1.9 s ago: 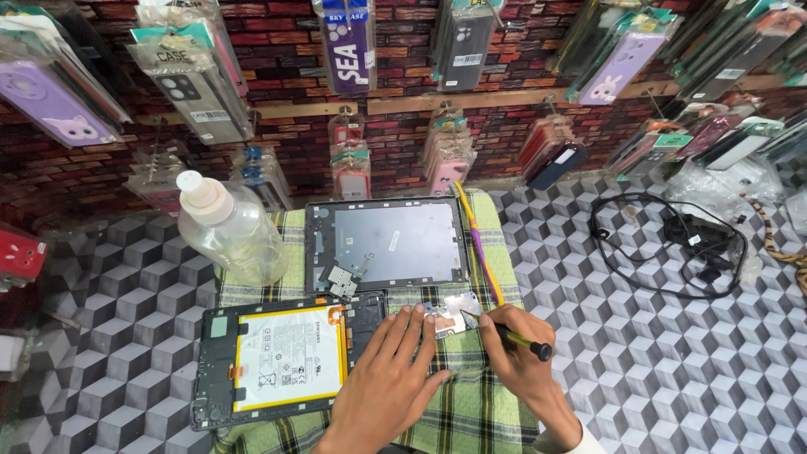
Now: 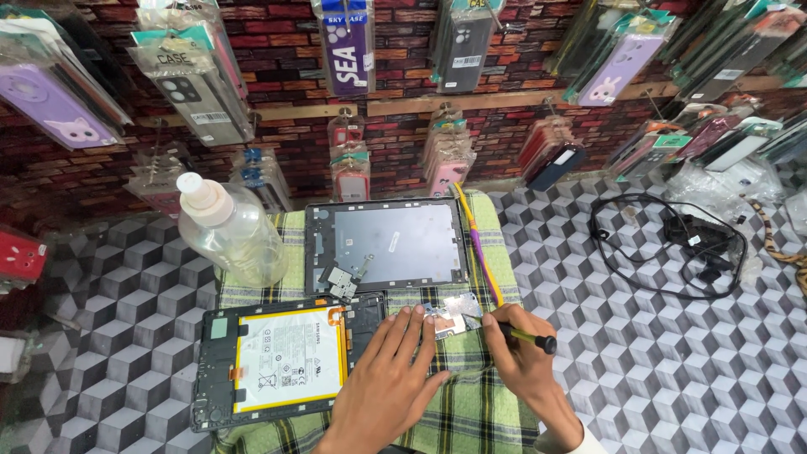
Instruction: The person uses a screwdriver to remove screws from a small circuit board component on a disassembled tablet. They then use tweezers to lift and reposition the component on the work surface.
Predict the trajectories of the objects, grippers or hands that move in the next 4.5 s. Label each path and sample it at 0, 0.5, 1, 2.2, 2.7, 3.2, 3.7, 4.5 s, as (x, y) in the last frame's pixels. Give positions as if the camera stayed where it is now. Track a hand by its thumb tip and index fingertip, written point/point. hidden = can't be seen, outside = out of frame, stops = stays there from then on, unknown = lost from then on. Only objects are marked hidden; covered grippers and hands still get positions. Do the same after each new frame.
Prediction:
black and green screwdriver: (517, 333) (519, 335) (523, 336) (512, 346) (505, 364) (490, 389) (495, 380) (501, 369)
left hand: (446, 378)/(424, 327) (446, 377)/(425, 327) (446, 377)/(424, 327) (444, 377)/(421, 321) (441, 378)/(422, 326) (439, 379)/(425, 324) (439, 379)/(423, 324) (420, 360)/(424, 324)
right hand: (487, 316)/(492, 327) (489, 317)/(494, 328) (490, 318)/(496, 331) (480, 334)/(481, 336) (472, 341)/(472, 338) (460, 356)/(462, 351) (463, 355)/(454, 344) (468, 348)/(466, 344)

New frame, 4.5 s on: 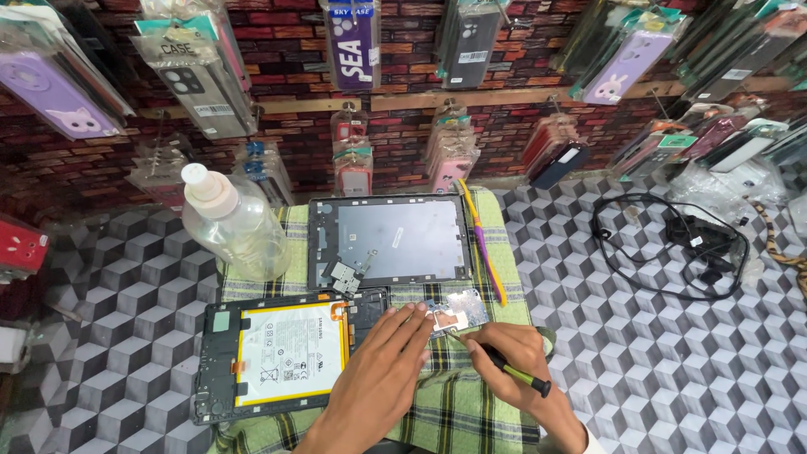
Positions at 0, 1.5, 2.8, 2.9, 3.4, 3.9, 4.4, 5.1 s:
left hand: (423, 356)/(427, 319) (410, 357)/(413, 336) (394, 368)/(416, 332) stops
right hand: (472, 344)/(469, 340) (470, 351)/(465, 345) (469, 348)/(460, 342) (467, 350)/(459, 342) (463, 361)/(452, 342) (461, 354)/(452, 342) (462, 355)/(453, 342) (467, 353)/(461, 342)

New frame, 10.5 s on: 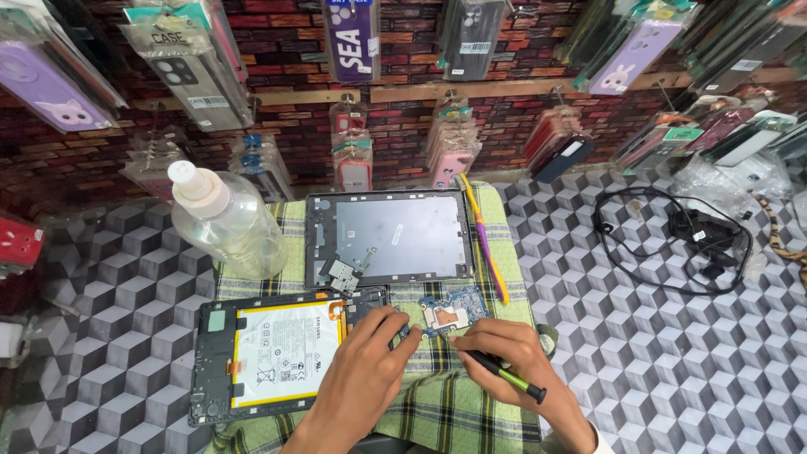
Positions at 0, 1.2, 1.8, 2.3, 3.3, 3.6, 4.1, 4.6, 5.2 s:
black and green screwdriver: (501, 372) (502, 367) (512, 357) (512, 358) (509, 360) (511, 359) (508, 362) stops
right hand: (465, 358)/(453, 340) (463, 354)/(464, 344) (474, 342)/(476, 339) (474, 344)/(475, 341) (472, 343)/(472, 337) (473, 342)/(472, 338) (469, 346)/(469, 340) stops

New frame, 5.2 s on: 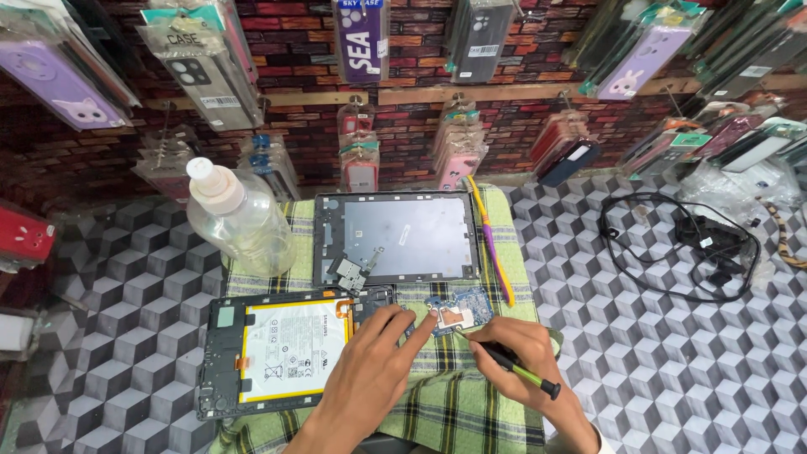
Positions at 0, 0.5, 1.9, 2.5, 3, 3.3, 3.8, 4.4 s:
black and green screwdriver: (512, 366) (507, 368) (525, 367) (529, 366) (518, 354) (514, 351) (515, 346) (519, 344)
right hand: (474, 345)/(473, 338) (468, 350)/(467, 340) (492, 341)/(492, 339) (495, 335)/(498, 333) (487, 324)/(492, 316) (483, 332)/(484, 316) (478, 327)/(484, 316) (484, 321)/(486, 317)

